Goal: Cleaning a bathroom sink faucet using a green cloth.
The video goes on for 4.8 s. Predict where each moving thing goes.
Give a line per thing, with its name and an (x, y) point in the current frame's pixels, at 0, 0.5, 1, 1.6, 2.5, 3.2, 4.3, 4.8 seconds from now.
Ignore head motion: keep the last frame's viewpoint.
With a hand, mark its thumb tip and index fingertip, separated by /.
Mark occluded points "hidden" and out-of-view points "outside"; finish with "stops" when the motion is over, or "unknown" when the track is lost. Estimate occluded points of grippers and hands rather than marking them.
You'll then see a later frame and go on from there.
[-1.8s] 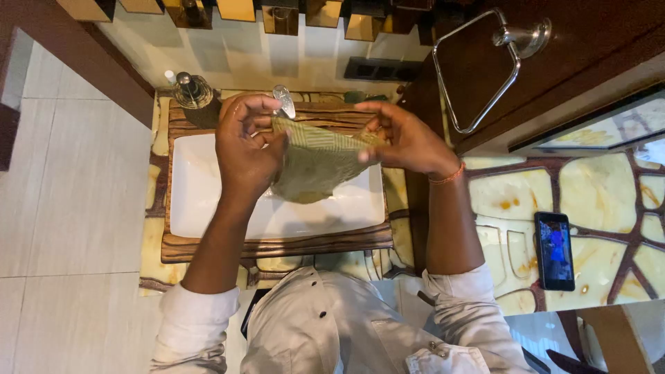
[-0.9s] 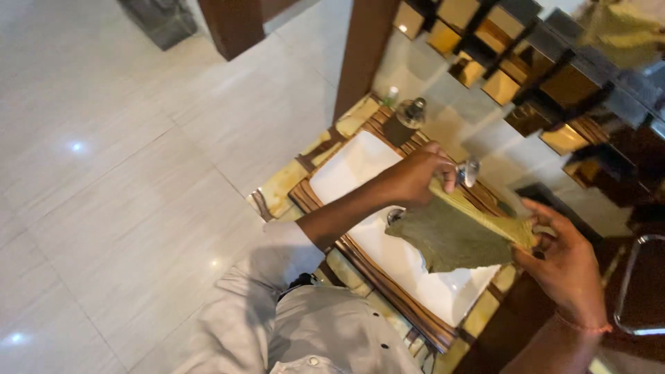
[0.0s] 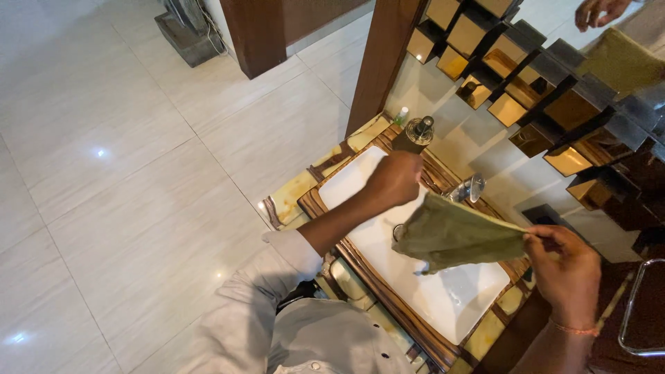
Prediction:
green striped cloth: (454, 233) (479, 254) (457, 236) (469, 231) (472, 223) (473, 224) (466, 215) (499, 196)
left hand: (411, 181)/(410, 179) (469, 245)/(480, 229) (452, 236)/(450, 222) (440, 189)/(450, 175) (458, 179)/(454, 143) (458, 205)/(468, 186) (445, 172)/(445, 170) (452, 187)/(480, 151)
right hand: (528, 239)/(529, 232) (530, 231)/(529, 226) (528, 227)/(531, 222) (550, 235)/(552, 228) (558, 235)/(565, 226) (539, 234)/(554, 226) (549, 228)/(560, 223) (525, 217)/(561, 196)

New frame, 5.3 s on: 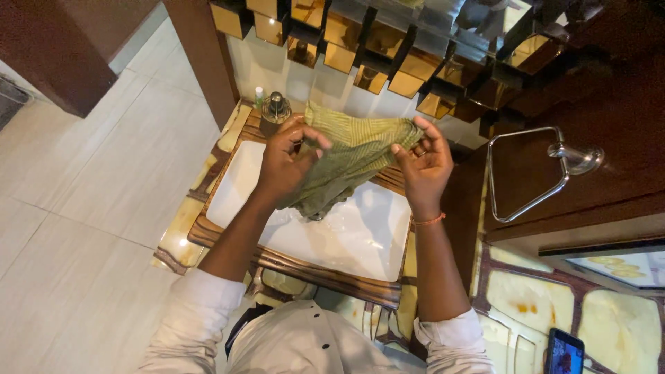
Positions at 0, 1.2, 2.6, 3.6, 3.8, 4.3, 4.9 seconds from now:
green striped cloth: (348, 156) (365, 198) (372, 196) (373, 187) (371, 185) (374, 193) (386, 207)
left hand: (320, 153)/(319, 147) (335, 182)/(334, 174) (359, 194)/(360, 166) (360, 202)/(350, 197) (361, 198)/(352, 192) (364, 218)/(356, 208) (344, 227)/(348, 211)
right hand: (398, 146)/(418, 118) (367, 154)/(366, 155) (362, 158)/(371, 156) (367, 158)/(374, 157) (368, 156)/(378, 154) (369, 163)/(379, 161) (400, 173)/(405, 173)

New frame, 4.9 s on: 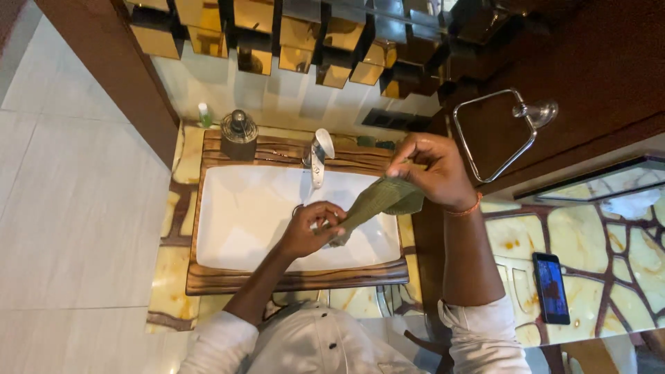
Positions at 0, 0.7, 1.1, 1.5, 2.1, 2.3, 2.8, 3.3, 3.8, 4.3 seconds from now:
green striped cloth: (381, 202) (370, 205) (375, 206) (381, 185) (389, 200) (390, 208) (391, 213) (354, 205) (297, 214) (306, 208)
left hand: (341, 229)/(340, 212) (315, 235)/(313, 228) (312, 232)/(308, 230) (317, 224)/(316, 220) (336, 252)/(339, 247) (330, 242)/(333, 237) (327, 234)/(331, 230) (285, 214)/(289, 212) (299, 221)/(304, 224) (292, 229)/(296, 231)
right hand: (393, 168)/(398, 168) (395, 172)/(401, 172) (409, 166)/(415, 164) (418, 139)/(426, 140) (419, 160)/(431, 159) (429, 177)/(436, 173) (445, 185)/(450, 182) (442, 188)/(442, 186) (340, 232)/(337, 220) (317, 203)/(307, 197)

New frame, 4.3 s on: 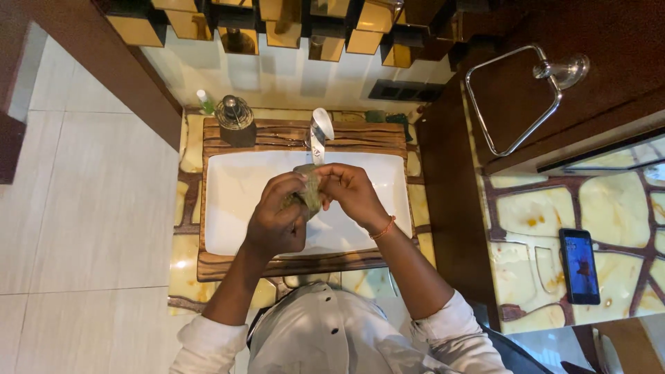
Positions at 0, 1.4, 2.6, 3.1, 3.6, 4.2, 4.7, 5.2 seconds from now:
green striped cloth: (309, 189) (325, 200) (322, 206) (320, 207) (325, 209) (332, 213) (342, 204) (342, 213)
left hand: (295, 212)/(298, 214) (299, 222)/(301, 219) (306, 214)/(306, 203) (316, 212)/(320, 206) (319, 226)/(324, 221) (324, 221)/(333, 211) (320, 222)/(325, 211) (306, 238)/(313, 233)
right hand: (321, 183)/(311, 177) (357, 163)/(360, 155) (342, 182)/(341, 176) (267, 220)/(267, 209) (270, 230)/(288, 228) (330, 203)/(325, 203) (353, 181)/(350, 185) (345, 187)/(349, 184)

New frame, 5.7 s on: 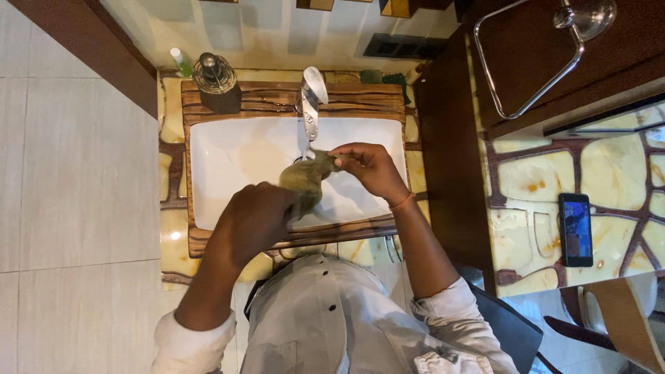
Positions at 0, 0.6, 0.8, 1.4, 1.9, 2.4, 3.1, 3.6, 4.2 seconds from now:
green striped cloth: (306, 179) (320, 180) (318, 188) (307, 200) (311, 201) (309, 185) (276, 197) (283, 202) (300, 191)
left hand: (284, 216)/(286, 216) (316, 194)/(328, 185) (318, 187)/(324, 182) (299, 178)/(313, 161) (306, 181)/(310, 177) (283, 170)/(285, 170) (196, 184)/(194, 187) (181, 195)/(178, 194) (207, 184)/(200, 184)
right hand: (336, 164)/(332, 155) (327, 169)/(333, 164) (323, 172)/(318, 171) (317, 181)/(312, 174) (318, 181)/(315, 176) (330, 203)/(337, 197) (335, 190)/(345, 185) (356, 177)/(347, 164) (368, 167)/(369, 144)

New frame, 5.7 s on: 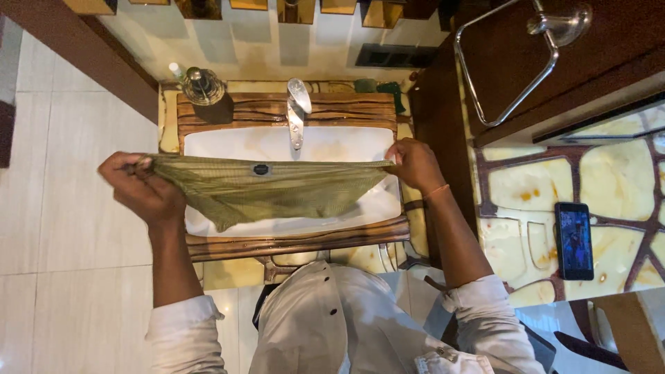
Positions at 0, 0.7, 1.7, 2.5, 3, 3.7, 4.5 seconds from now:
green striped cloth: (272, 187) (292, 159) (293, 170) (276, 173) (273, 180) (261, 194) (247, 221)
left hand: (135, 160)/(139, 162) (176, 153)/(177, 158) (163, 165)/(166, 169) (150, 169)/(148, 175) (152, 171)/(146, 174) (126, 176)/(124, 175) (219, 191)/(214, 191)
right hand: (384, 165)/(388, 158) (407, 145)/(405, 134) (395, 159)/(390, 150) (399, 162)/(395, 156) (383, 176)/(383, 162) (438, 143)/(430, 151) (298, 187)/(293, 190)

